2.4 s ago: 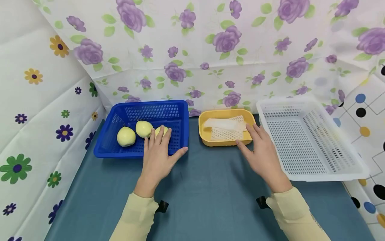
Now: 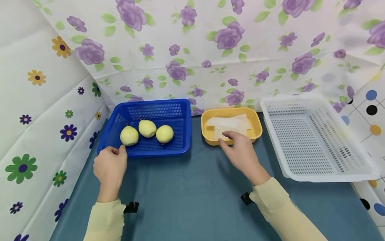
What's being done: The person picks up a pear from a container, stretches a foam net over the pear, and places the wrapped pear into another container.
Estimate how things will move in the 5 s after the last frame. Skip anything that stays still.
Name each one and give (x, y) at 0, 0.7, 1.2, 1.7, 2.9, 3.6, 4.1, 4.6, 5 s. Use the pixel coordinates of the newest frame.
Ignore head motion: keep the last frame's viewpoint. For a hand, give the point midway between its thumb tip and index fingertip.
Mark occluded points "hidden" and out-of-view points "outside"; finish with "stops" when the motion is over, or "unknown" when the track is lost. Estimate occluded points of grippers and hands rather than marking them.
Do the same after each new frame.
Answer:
yellow-green pear: (165, 134) (165, 134) (165, 134) (164, 134) (167, 143) (167, 128) (202, 129) (229, 147) (229, 153)
left hand: (122, 151) (121, 155) (121, 153) (121, 153) (121, 153) (121, 154) (120, 154) (128, 147) (151, 136)
right hand: (217, 136) (186, 125) (160, 133) (159, 137) (164, 142) (162, 130) (193, 127) (222, 143) (223, 148)

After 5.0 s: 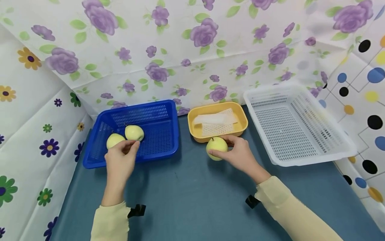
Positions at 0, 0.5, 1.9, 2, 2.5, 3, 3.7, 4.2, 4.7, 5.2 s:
yellow-green pear: (217, 148) (214, 151) (221, 165) stops
left hand: (137, 140) (181, 143) (217, 164) (217, 165) (216, 165) (214, 165) (211, 163) (204, 145) (206, 140) (206, 138)
right hand: (211, 144) (210, 147) (218, 163) (218, 164) (217, 164) (218, 164) (221, 163) (224, 136) (227, 118) (220, 115)

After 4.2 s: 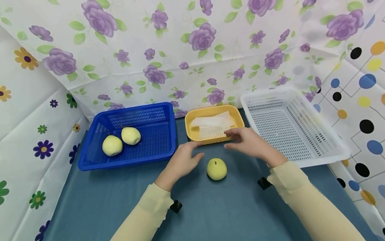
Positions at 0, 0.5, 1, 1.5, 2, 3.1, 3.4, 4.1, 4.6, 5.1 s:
white foam net sleeve: (208, 122) (208, 122) (208, 122) (207, 121) (210, 115) (211, 127) (207, 131) (209, 127) (210, 136) (212, 132)
left hand: (201, 148) (203, 142) (203, 140) (202, 141) (200, 140) (207, 133) (203, 132) (199, 131) (205, 131) (201, 131)
right hand: (221, 139) (224, 121) (217, 118) (216, 122) (217, 114) (207, 135) (209, 131) (216, 127) (211, 131) (216, 128)

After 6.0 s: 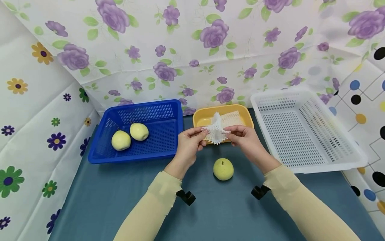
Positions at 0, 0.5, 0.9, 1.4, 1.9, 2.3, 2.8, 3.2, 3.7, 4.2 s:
white foam net sleeve: (217, 130) (216, 126) (218, 121) (219, 130) (217, 132) (221, 130) (221, 135) (223, 133) (227, 137) (222, 140)
left hand: (204, 129) (208, 130) (210, 131) (207, 127) (202, 129) (205, 129) (209, 135) stops
right hand: (222, 132) (218, 130) (225, 121) (226, 125) (224, 129) (230, 123) (228, 126) (230, 121) (228, 120) (225, 124)

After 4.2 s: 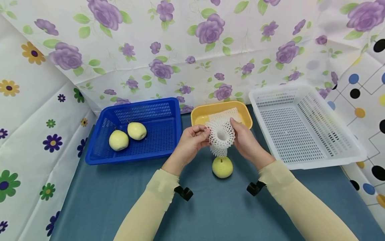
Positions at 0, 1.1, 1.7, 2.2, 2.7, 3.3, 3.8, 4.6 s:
white foam net sleeve: (221, 137) (217, 136) (218, 125) (220, 132) (224, 132) (220, 137) (217, 136) (207, 127)
left hand: (207, 131) (205, 129) (203, 128) (203, 126) (208, 137) (211, 139) (208, 137) (199, 131)
right hand: (223, 121) (219, 128) (228, 125) (226, 125) (227, 123) (222, 125) (229, 129) (221, 164)

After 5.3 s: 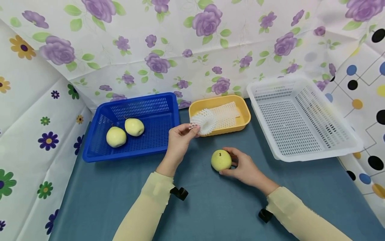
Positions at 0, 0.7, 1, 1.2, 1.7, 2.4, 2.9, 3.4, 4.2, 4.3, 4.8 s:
yellow-green pear: (221, 161) (227, 167) (228, 171) (227, 170) (227, 165) (224, 168) stops
white foam net sleeve: (204, 122) (203, 123) (204, 124) (203, 123) (203, 124) (205, 129) (205, 134) (205, 137) (211, 146) (213, 148) (218, 147)
left hand: (196, 127) (196, 127) (196, 128) (196, 128) (196, 128) (199, 134) (203, 145) (206, 149) (213, 163) (214, 163) (214, 158)
right hand: (218, 159) (224, 165) (226, 170) (225, 170) (225, 165) (222, 160) (223, 139) (215, 140) (223, 150) (224, 153) (228, 156)

